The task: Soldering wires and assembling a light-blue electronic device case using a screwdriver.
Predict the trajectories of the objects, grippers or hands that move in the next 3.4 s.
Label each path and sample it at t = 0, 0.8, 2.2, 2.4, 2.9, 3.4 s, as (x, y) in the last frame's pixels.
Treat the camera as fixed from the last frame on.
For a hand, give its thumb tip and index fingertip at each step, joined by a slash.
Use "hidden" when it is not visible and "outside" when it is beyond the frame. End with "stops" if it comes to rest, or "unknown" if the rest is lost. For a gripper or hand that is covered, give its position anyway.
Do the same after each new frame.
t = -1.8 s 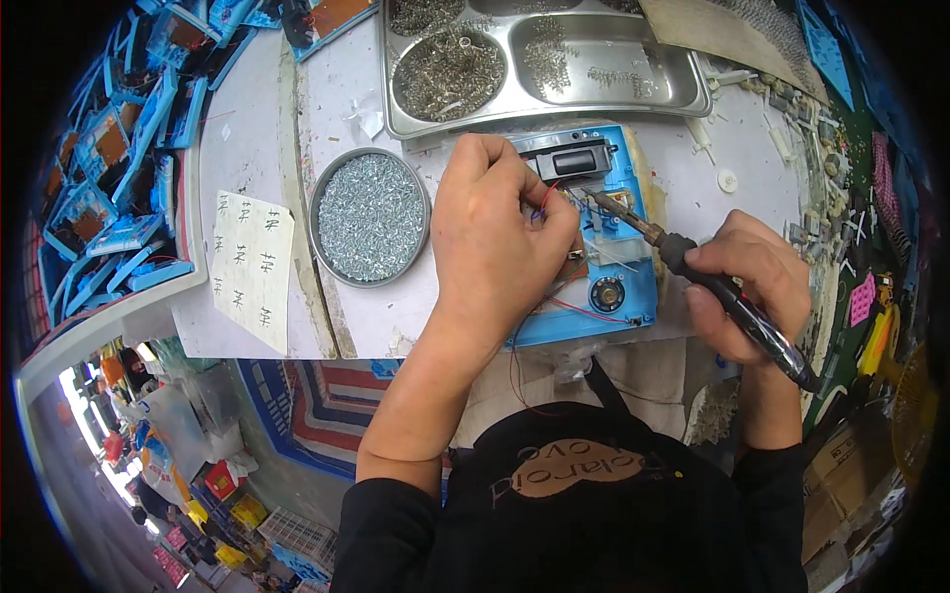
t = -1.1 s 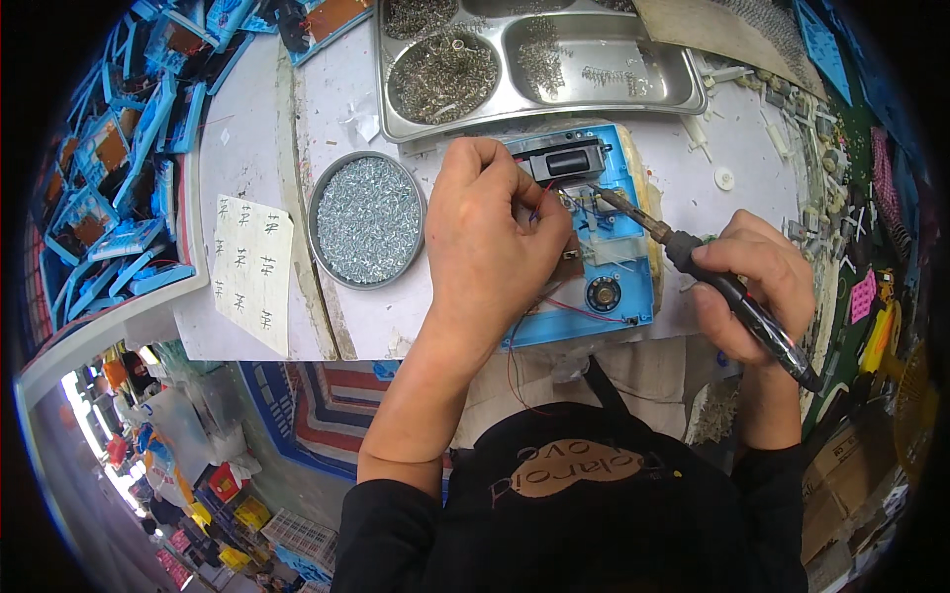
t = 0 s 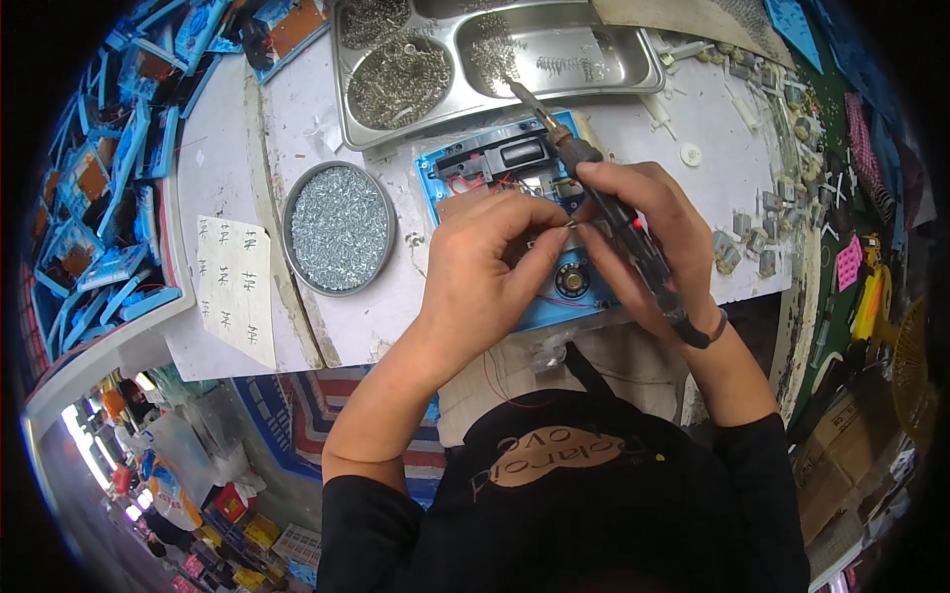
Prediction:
black soldering iron: (612, 212) (709, 289) (717, 287) (714, 289) (707, 287) (707, 299)
left hand: (560, 239)/(555, 227) (545, 271)/(548, 255) (542, 273)/(550, 259) (551, 272)/(556, 256) (542, 272)/(554, 257) (554, 270)/(565, 256)
right hand: (586, 229)/(583, 168) (683, 302)/(676, 277) (692, 300)/(687, 270) (687, 303)/(682, 273) (676, 301)/(671, 270) (667, 298)/(667, 276)

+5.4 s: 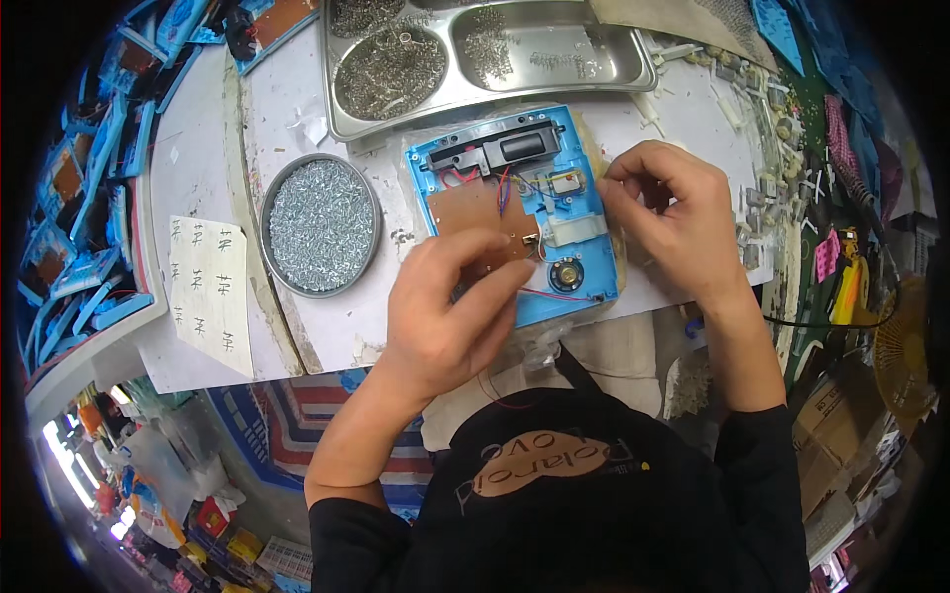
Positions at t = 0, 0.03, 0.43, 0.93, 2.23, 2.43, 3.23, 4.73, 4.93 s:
light-blue plastic back cover: hidden hidden hidden hidden hidden hidden hidden (831, 67) (827, 95)
left hand: (493, 288)/(523, 262) (489, 287)/(518, 261) (518, 271)/(535, 243) (518, 226)/(556, 188) (530, 267)/(542, 251) (536, 264)/(562, 222) (562, 263)/(570, 192) (531, 196)/(535, 175) (531, 185)/(529, 166)
right hand: (605, 188)/(617, 183) (605, 188)/(619, 183) (574, 174)/(600, 170) (614, 159)/(626, 163) (582, 178)/(594, 170) (585, 180)/(596, 176) (589, 177)/(593, 182) (852, 139)/(851, 126) (840, 175)/(839, 161)

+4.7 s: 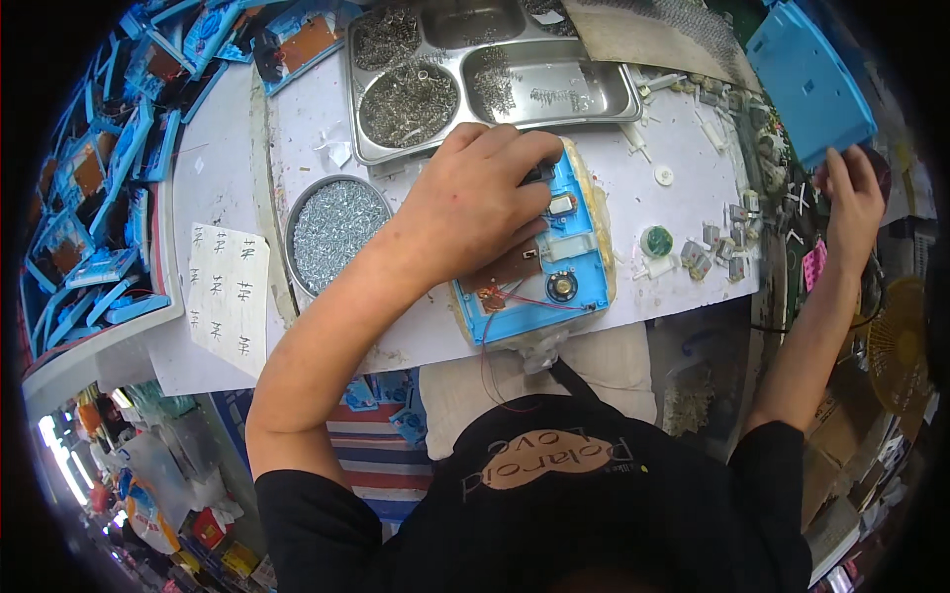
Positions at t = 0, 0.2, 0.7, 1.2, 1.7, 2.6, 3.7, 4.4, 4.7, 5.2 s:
light-blue plastic back cover: (809, 82) (802, 110) (735, 171) (540, 209) (518, 238) (505, 240) (499, 242) (485, 245) (487, 250) (515, 234)
left hand: (530, 218)/(533, 200) (530, 208)/(528, 192) (546, 192)/(551, 142) (503, 259)/(438, 176) (486, 292)/(437, 226) (476, 324)/(435, 267) (482, 328)/(434, 280) (446, 292)/(396, 248) (447, 298)/(412, 253) (461, 297)/(428, 242)
right hand: (831, 149)/(831, 137) (816, 185)/(816, 171) (747, 294)/(760, 239) (624, 267)/(638, 198) (589, 280)/(576, 214) (596, 280)/(560, 223) (583, 284)/(560, 217) (571, 291)/(556, 193) (558, 289)/(549, 198) (575, 281)/(586, 198)

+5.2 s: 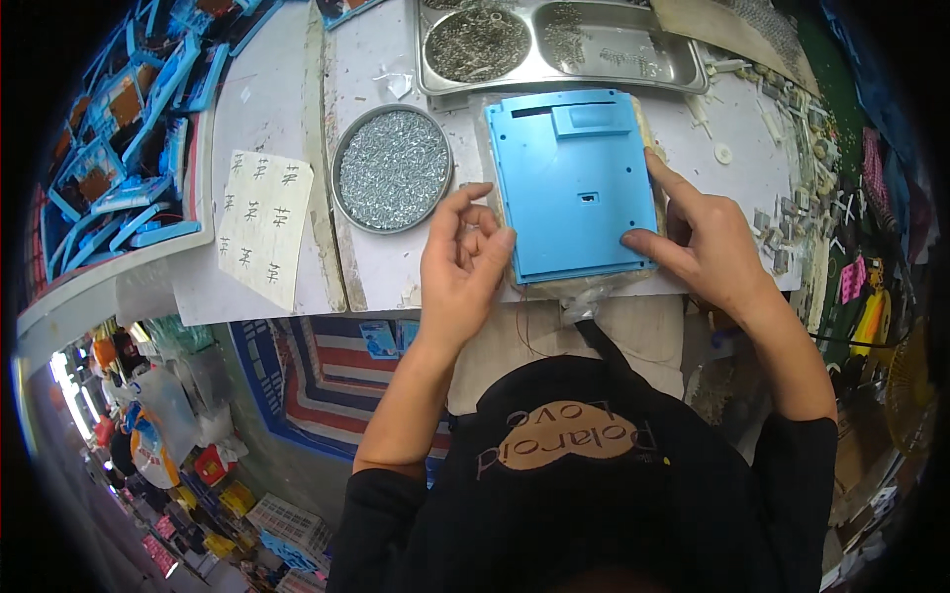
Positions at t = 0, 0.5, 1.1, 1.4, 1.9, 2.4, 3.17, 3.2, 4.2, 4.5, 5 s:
left hand: (511, 239)/(482, 181) (403, 206)/(391, 188) (377, 178)/(370, 190) (373, 173)/(366, 184) (413, 192)/(411, 189) (473, 143)/(473, 137) (497, 149)/(498, 132) (497, 148)/(498, 132) (372, 188)/(367, 167) (376, 195)/(371, 170) (402, 173)/(405, 147)
right hand: (628, 239)/(646, 161) (605, 160)/(579, 94) (414, 162)/(422, 160) (394, 142)/(395, 133) (629, 96)/(632, 87) (624, 91)/(628, 82) (629, 96)/(630, 85) (629, 96)/(630, 85) (630, 94)/(634, 78) (633, 105)/(636, 92) (635, 119)/(640, 98)

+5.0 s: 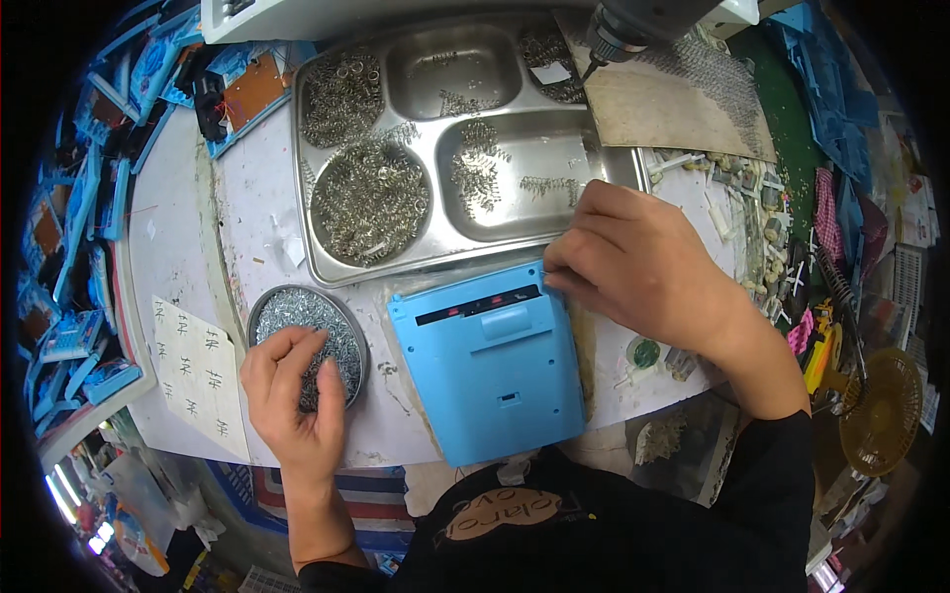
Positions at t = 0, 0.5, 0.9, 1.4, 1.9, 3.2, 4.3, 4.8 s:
dark gray electric screwdriver: (635, 24) (635, 24) hidden hidden hidden hidden (772, 406) (756, 486)
left hand: (318, 362)/(315, 335) (307, 378)/(297, 355) (321, 363)/(312, 361) (335, 364)/(322, 363) (554, 448)/(540, 441) (465, 432)/(468, 426) (320, 349)/(313, 343) (278, 320)/(272, 314)
right hand: (562, 278)/(570, 260) (565, 267)/(572, 255) (565, 355)/(564, 352) (570, 347)/(568, 342) (565, 455)/(577, 446) unknown

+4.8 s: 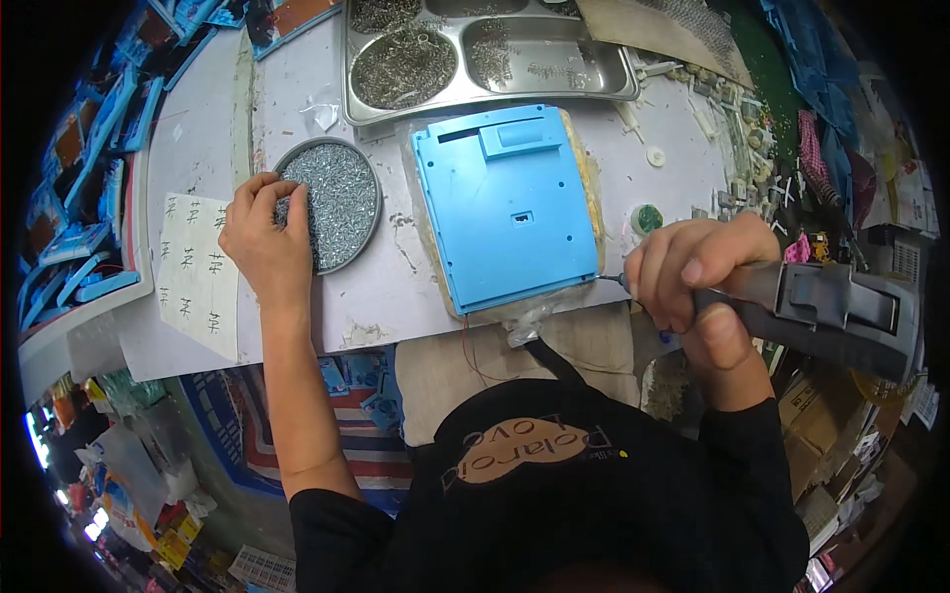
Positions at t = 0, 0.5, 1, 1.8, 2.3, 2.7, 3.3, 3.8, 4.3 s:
dark gray electric screwdriver: (787, 308) (760, 334) (788, 210) outside (648, 9) (597, 73) (430, 89) outside (473, 32)
left hand: (296, 188)/(291, 184) (496, 256)/(497, 247) (501, 261)/(498, 252) (506, 267)/(500, 258) (500, 255)/(503, 243) (479, 247)/(468, 239) (461, 262)/(457, 251) (475, 252)/(471, 246) (470, 247)/(466, 244)
right hand: (695, 336)/(698, 269) (630, 340)/(655, 313) (627, 249)/(651, 217) (573, 23)/(597, 39) (651, 7)/outside (634, 231)/(537, 119) (407, 194)/(420, 125) (389, 45)/(392, 45) (357, 120)/(402, 102)

